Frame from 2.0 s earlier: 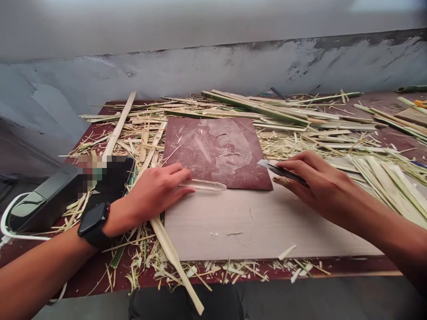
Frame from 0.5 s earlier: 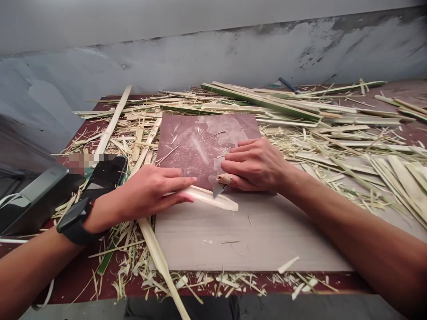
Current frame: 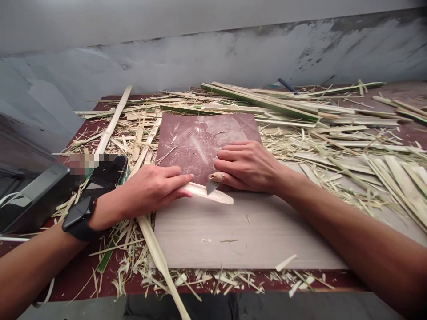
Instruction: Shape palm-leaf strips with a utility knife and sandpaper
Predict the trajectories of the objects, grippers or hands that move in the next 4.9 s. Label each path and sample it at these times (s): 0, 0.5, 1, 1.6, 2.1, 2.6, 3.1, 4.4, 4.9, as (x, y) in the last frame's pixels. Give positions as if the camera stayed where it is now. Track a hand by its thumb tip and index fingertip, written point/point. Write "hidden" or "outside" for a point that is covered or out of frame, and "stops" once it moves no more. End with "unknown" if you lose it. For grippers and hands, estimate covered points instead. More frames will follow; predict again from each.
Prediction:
short carved pale palm strip: (199, 190) (206, 193) (211, 197) (168, 165) (189, 184) (194, 191) (198, 196) (192, 193) (190, 195)
yellow and black utility knife: (225, 175) (230, 176) (232, 179) (271, 170) (235, 174) (232, 177) (231, 180) (240, 174) (237, 179)
left hand: (191, 192)/(193, 180) (195, 195)/(194, 186) (195, 197)/(196, 190) (166, 173)/(173, 169) (180, 187)/(181, 177) (184, 193)/(185, 187) (186, 196)/(190, 193) (180, 191)/(194, 176) (180, 188)/(191, 177)
right hand: (211, 175)/(227, 175) (212, 173)/(235, 176) (215, 175)/(236, 181) (245, 157)/(271, 169) (220, 166)/(236, 174) (216, 172)/(236, 175) (215, 176)/(238, 178) (228, 170)/(242, 173) (224, 184)/(230, 178)

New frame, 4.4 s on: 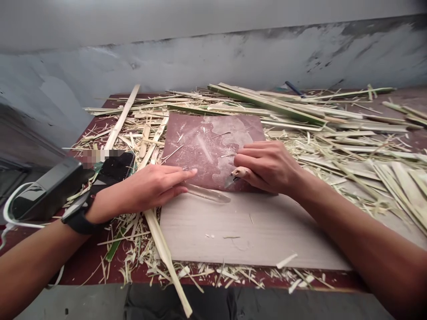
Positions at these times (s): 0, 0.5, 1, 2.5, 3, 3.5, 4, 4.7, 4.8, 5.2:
short carved pale palm strip: (197, 190) (195, 192) (197, 197) (206, 207) (203, 204) (204, 208) (207, 210) (206, 206) stops
yellow and black utility knife: (244, 173) (242, 178) (236, 174) (229, 181) (237, 179) (233, 181) stops
left hand: (186, 187)/(199, 174) (186, 185)/(196, 175) (185, 197)/(193, 182) (190, 206)/(194, 186) (185, 202)/(188, 183) (191, 205)/(193, 189) (192, 207)/(194, 188) stops
right hand: (233, 169)/(246, 173) (229, 182)/(234, 177) (224, 192)/(228, 183) (220, 204)/(224, 191) (226, 201)/(232, 189) (222, 205)/(227, 191) (217, 206)/(223, 191) (217, 201)/(225, 189) stops

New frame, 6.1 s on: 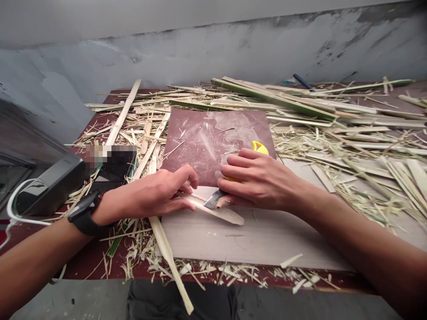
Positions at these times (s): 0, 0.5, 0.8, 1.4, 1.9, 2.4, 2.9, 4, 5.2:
short carved pale palm strip: (207, 207) (217, 215) (206, 201) (206, 201) (207, 202) (207, 201) (209, 201) (199, 192) (202, 190)
yellow and black utility knife: (234, 179) (229, 182) (237, 175) (238, 175) (236, 176) (234, 175) (233, 176) (246, 170) (243, 172)
left hand: (193, 205)/(193, 188) (198, 211)/(197, 193) (189, 200)/(189, 184) (188, 198)/(187, 184) (191, 199)/(189, 184) (191, 199)/(189, 184) (192, 201)/(189, 184) (184, 193)/(178, 177) (185, 192)/(177, 175)
right hand: (217, 201)/(228, 188) (214, 204)/(223, 189) (225, 197)/(234, 186) (224, 196)/(232, 185) (220, 197)/(230, 186) (218, 195)/(228, 186) (217, 194)/(227, 186) (236, 186)/(240, 183) (231, 187)/(238, 181)

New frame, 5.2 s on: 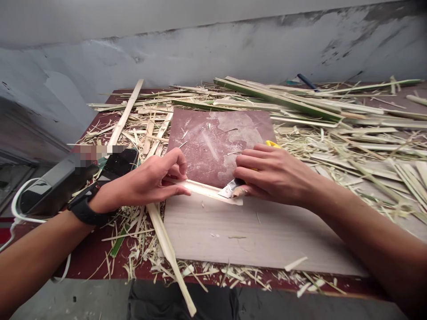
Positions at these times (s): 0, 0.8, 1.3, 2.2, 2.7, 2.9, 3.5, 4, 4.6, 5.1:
short carved pale palm strip: (205, 191) (205, 188) (205, 186) (204, 186) (204, 187) (204, 190) (205, 196) (206, 197) (207, 200) (210, 203)
yellow and black utility knife: (247, 172) (247, 171) (246, 172) (242, 173) (242, 173) (244, 173) (245, 176) (246, 176) (245, 180) (243, 182)
left hand: (188, 192)/(180, 176) (187, 190)/(180, 175) (188, 188)/(180, 174) (189, 188)/(181, 174) (188, 187)/(181, 175) (187, 190)/(180, 175) (187, 196)/(180, 178) (188, 195)/(178, 178) (190, 198)/(183, 183) (192, 200)/(185, 186)
right hand: (235, 189)/(241, 182) (231, 187)/(246, 182) (229, 186)/(245, 181) (225, 188)/(240, 182) (225, 186)/(238, 182) (229, 189)/(241, 184) (231, 193)/(240, 187) (236, 192)/(249, 187) (233, 195)/(238, 189) (230, 200)/(235, 190)

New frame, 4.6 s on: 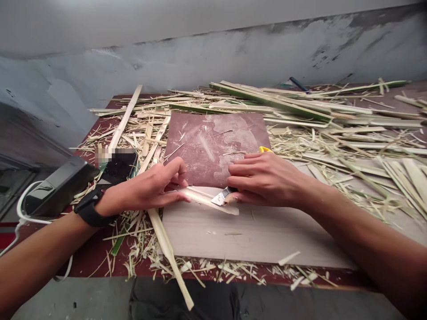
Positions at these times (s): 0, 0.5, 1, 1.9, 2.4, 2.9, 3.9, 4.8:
short carved pale palm strip: (204, 199) (206, 201) (217, 212) (209, 204) (209, 204) (203, 202) (207, 206) (211, 205)
yellow and black utility knife: (239, 179) (237, 181) (231, 183) (236, 180) stops
left hand: (187, 198)/(180, 183) (189, 199)/(182, 186) (196, 207)/(186, 191) (194, 204)/(186, 190) (194, 205)/(186, 189) (189, 201)/(184, 186) (192, 204)/(188, 190) (193, 203)/(187, 190)
right hand: (228, 193)/(233, 188) (225, 198)/(230, 189) (219, 199)/(226, 192) (222, 198)/(229, 188) (219, 198)/(228, 188) (222, 198)/(228, 188) (217, 199)/(226, 189) (217, 197)/(227, 188)

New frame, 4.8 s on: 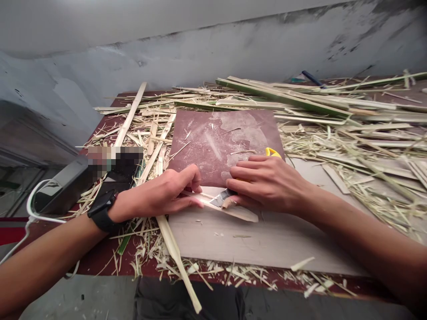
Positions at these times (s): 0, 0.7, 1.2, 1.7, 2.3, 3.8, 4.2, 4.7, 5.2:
short carved pale palm strip: (219, 206) (219, 208) (220, 207) (220, 208) (217, 204) (215, 199) (207, 176) (207, 177) (198, 188)
yellow and black utility knife: (242, 180) (241, 181) (241, 181) (241, 181) (243, 180) (253, 164) (243, 172) (255, 164) (238, 180)
left hand: (200, 203)/(194, 191) (203, 207)/(196, 193) (202, 204)/(195, 192) (203, 205)/(196, 192) (200, 201)/(194, 191) (194, 194)/(191, 188) (194, 182)/(185, 171) (194, 176)/(179, 158) (196, 172)/(189, 149)
right hand: (226, 198)/(235, 188) (222, 202)/(236, 192) (224, 197)/(235, 189) (223, 198)/(234, 190) (223, 199)/(235, 190) (240, 173)/(243, 168) (230, 177)/(237, 167) (239, 171)/(238, 165) (224, 180)/(229, 183)

